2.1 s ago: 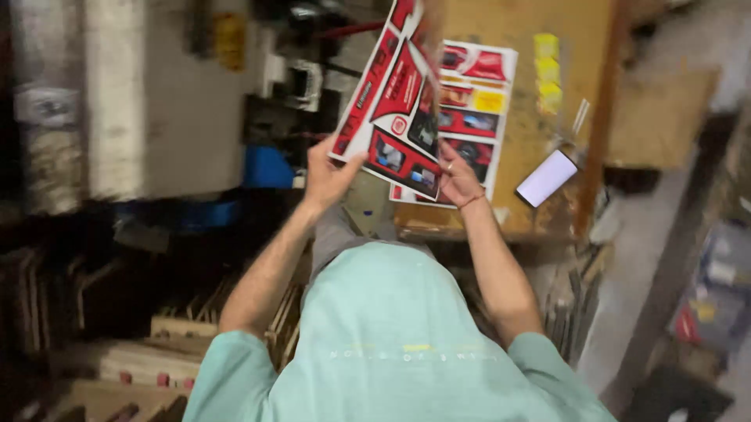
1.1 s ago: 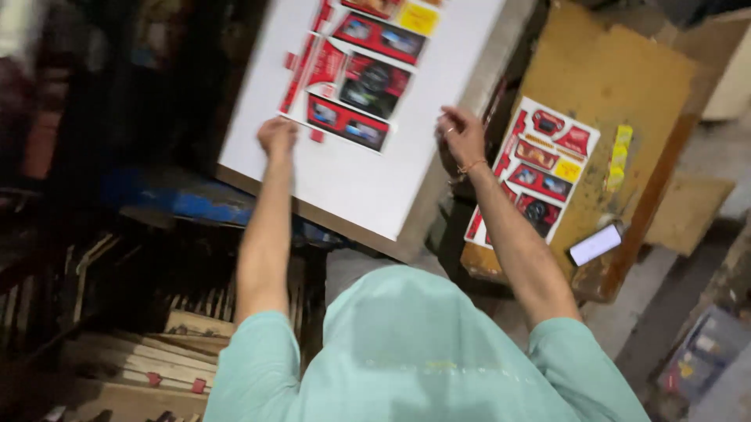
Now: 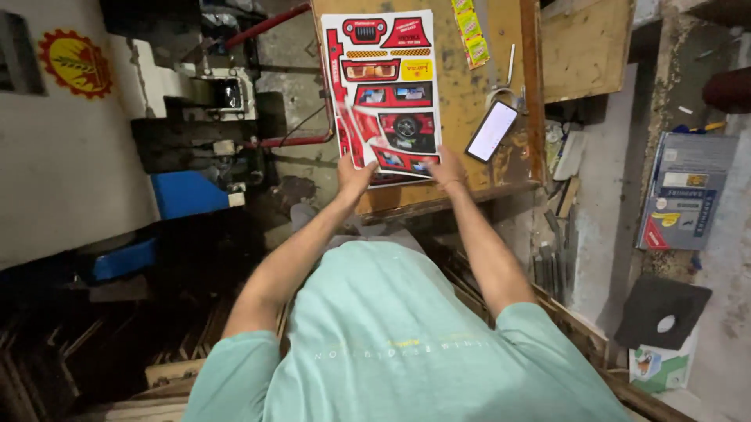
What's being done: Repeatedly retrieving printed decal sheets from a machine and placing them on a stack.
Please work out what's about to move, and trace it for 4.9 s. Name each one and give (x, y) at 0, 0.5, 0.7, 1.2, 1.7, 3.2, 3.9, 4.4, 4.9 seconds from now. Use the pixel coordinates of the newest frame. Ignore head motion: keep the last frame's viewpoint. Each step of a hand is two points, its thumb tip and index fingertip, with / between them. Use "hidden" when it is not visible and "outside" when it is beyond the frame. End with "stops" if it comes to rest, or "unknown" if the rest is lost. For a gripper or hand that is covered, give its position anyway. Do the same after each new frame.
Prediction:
red car decal sheet: (381, 96) (201, 67) (91, 52) (96, 32) outside outside hidden hidden hidden
red car decal sheet: hidden (404, 97) (404, 97) (404, 97) (404, 97) (135, 29) stops
red car decal sheet: hidden hidden hidden hidden hidden (396, 90) (396, 90) (396, 90) (368, 85)
left hand: (375, 163)/(369, 154) (193, 165)/(189, 155) (124, 160)/(119, 155) (138, 125)/(131, 126) (44, 192)/(25, 185) (107, 145)/(102, 143) (110, 147)/(95, 146) (207, 170)/(200, 162) (364, 155)/(359, 150)
right hand: (422, 159)/(431, 149) (330, 130)/(319, 105) (242, 109)/(236, 84) (238, 86)/(234, 73) (349, 168)/(373, 158) (226, 88)/(225, 64) (249, 54)/(250, 48) (363, 170)/(370, 171) (398, 153)/(408, 143)

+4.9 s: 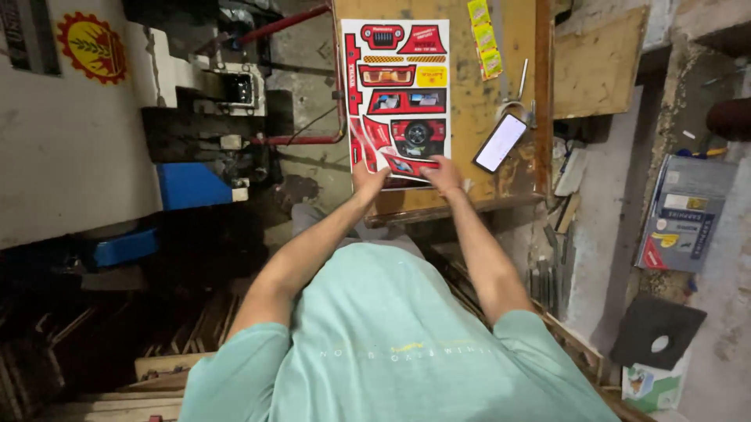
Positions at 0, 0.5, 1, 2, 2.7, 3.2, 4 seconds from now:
red car decal sheet: (397, 100) (274, 76) (171, 35) hidden hidden (32, 102) hidden
red car decal sheet: hidden (423, 103) (423, 103) (423, 103) (391, 86) (164, 48) (116, 45)
left hand: (387, 168)/(382, 164) (241, 153)/(234, 141) (150, 122)/(142, 124) (264, 178)/(254, 166) (378, 165)/(372, 151) (127, 149)/(118, 142) (94, 153)/(79, 153)
right hand: (420, 167)/(430, 158) (358, 133)/(348, 110) (251, 92)/(253, 72) (371, 182)/(387, 183) (431, 161)/(429, 145) (242, 107)/(243, 74) (288, 84)/(294, 81)

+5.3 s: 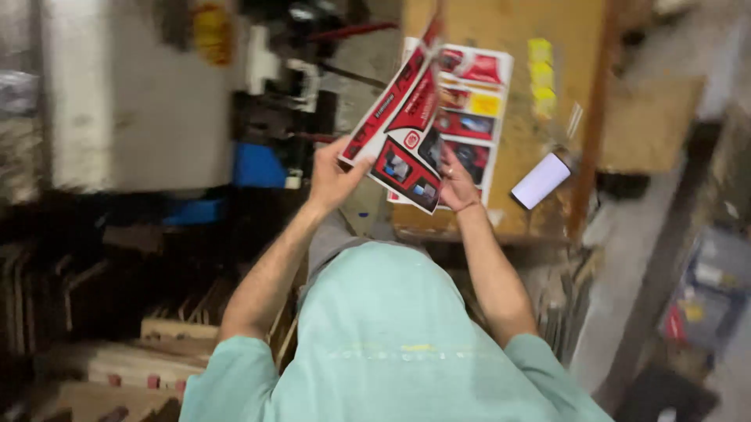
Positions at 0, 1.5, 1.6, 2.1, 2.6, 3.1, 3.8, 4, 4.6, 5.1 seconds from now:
red car decal sheet: (405, 117) hidden hidden hidden hidden outside hidden hidden hidden hidden
red car decal sheet: (464, 123) (464, 123) (464, 123) (435, 115) (329, 68) (201, 13) (99, 2) stops
red car decal sheet: hidden hidden hidden hidden (454, 113) (454, 113) (454, 113) (454, 113) (427, 104) (311, 59)
left hand: (373, 162)/(372, 146) (212, 143)/(205, 135) (285, 157)/(281, 149) (414, 177)/(411, 169) (284, 140)/(280, 126) (192, 96)/(187, 96) (117, 120)/(100, 110) (178, 136)/(170, 126) (406, 166)/(401, 159) (267, 120)/(264, 105)
right hand: (437, 167)/(435, 137) (394, 187)/(411, 185) (397, 187)/(411, 190) (448, 188)/(461, 180) (402, 139)/(395, 115) (287, 81)/(292, 63) (383, 150)/(403, 152) (379, 181)/(397, 176) (438, 177)/(450, 168) (384, 125)/(378, 98)

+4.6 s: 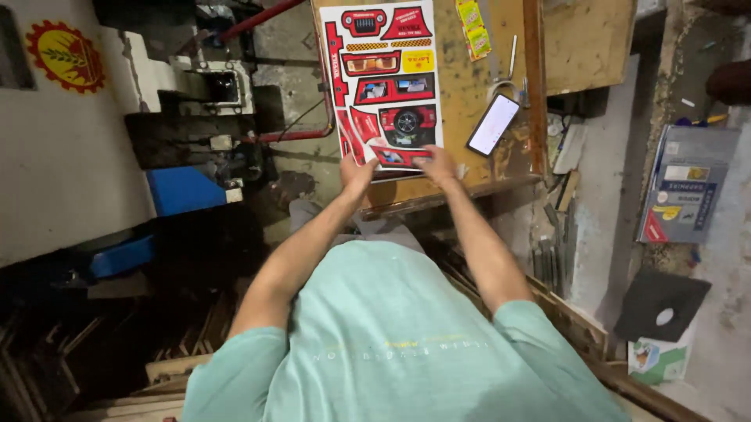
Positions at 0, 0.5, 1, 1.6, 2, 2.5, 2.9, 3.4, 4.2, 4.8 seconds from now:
red car decal sheet: (383, 89) (241, 83) (131, 36) (55, 59) (55, 59) (55, 59) (55, 59) (55, 59) hidden hidden
red car decal sheet: hidden (401, 87) (401, 87) (401, 87) (401, 87) (366, 86) (276, 82) (35, 38) outside outside
left hand: (377, 160)/(370, 153) (210, 163)/(202, 148) (118, 128)/(110, 129) (70, 169)/(50, 168) (219, 182)/(212, 174) (368, 159)/(365, 155) (274, 153)/(271, 141) (107, 135)/(99, 130) (5, 215)/outside (323, 184)/(322, 178)
right hand: (413, 161)/(423, 148) (339, 130)/(326, 102) (226, 87)/(230, 66) (309, 92)/(317, 91) (357, 176)/(374, 170) (401, 154)/(411, 144) (359, 130)/(347, 103) (213, 83)/(215, 62) (331, 162)/(351, 155) (345, 162)/(353, 160)

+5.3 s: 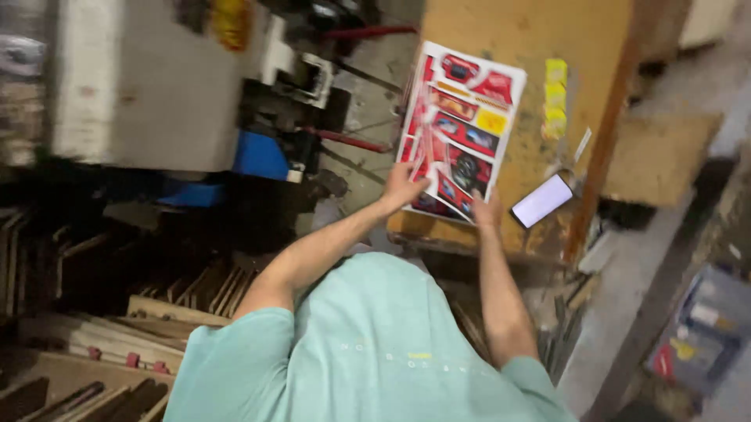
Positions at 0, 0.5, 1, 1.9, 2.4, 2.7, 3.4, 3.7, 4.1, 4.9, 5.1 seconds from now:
red car decal sheet: (455, 135) (324, 11) (306, 8) hidden hidden hidden hidden hidden hidden hidden hidden
red car decal sheet: hidden (472, 131) (472, 131) (462, 120) (455, 110) (334, 40) outside outside stops
red car decal sheet: hidden hidden hidden hidden (486, 132) (486, 132) (486, 132) (486, 132) (486, 132) (396, 94) (344, 37)
left hand: (427, 181)/(426, 172) (250, 85)/(247, 81) (234, 80)/(228, 78) (412, 210)/(412, 198) (421, 170)/(421, 163) (264, 113)/(263, 110) (217, 68)/(211, 66) (162, 81)/(149, 72) (271, 146)/(268, 136) (354, 130)/(355, 122) (245, 90)/(242, 84)
right hand: (473, 190)/(483, 183) (359, 86)/(367, 62) (342, 62)/(340, 53) (406, 182)/(416, 182) (467, 185)/(468, 165) (393, 118)/(397, 89) (318, 53)/(316, 40) (392, 102)/(398, 107) (373, 171)/(398, 174) (421, 154)/(420, 132) (381, 110)/(382, 81)

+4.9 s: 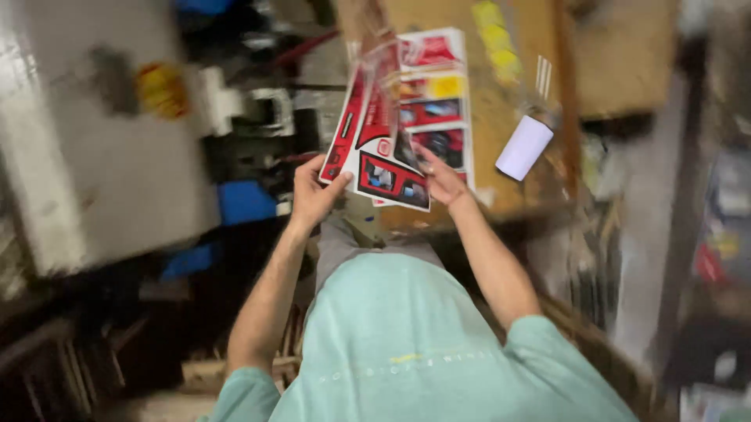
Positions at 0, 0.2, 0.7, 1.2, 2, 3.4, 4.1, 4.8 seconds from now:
red car decal sheet: (375, 117) (310, 89) (217, 62) (187, 71) (187, 71) (187, 71) hidden hidden
red car decal sheet: (428, 111) (428, 111) (428, 111) (428, 111) (407, 112) (204, 52) hidden hidden
left hand: (348, 173)/(346, 165) (239, 175)/(234, 171) (185, 144)/(179, 146) (161, 168)/(150, 168) (399, 191)/(399, 187) (181, 131)/(176, 132) (254, 185)/(248, 178) (355, 159)/(355, 154)
right hand: (419, 166)/(411, 144) (366, 143)/(358, 116) (270, 98)/(269, 79) (329, 101)/(332, 96) (396, 185)/(399, 185) (272, 98)/(270, 84) (382, 164)/(370, 175) (423, 160)/(423, 147)

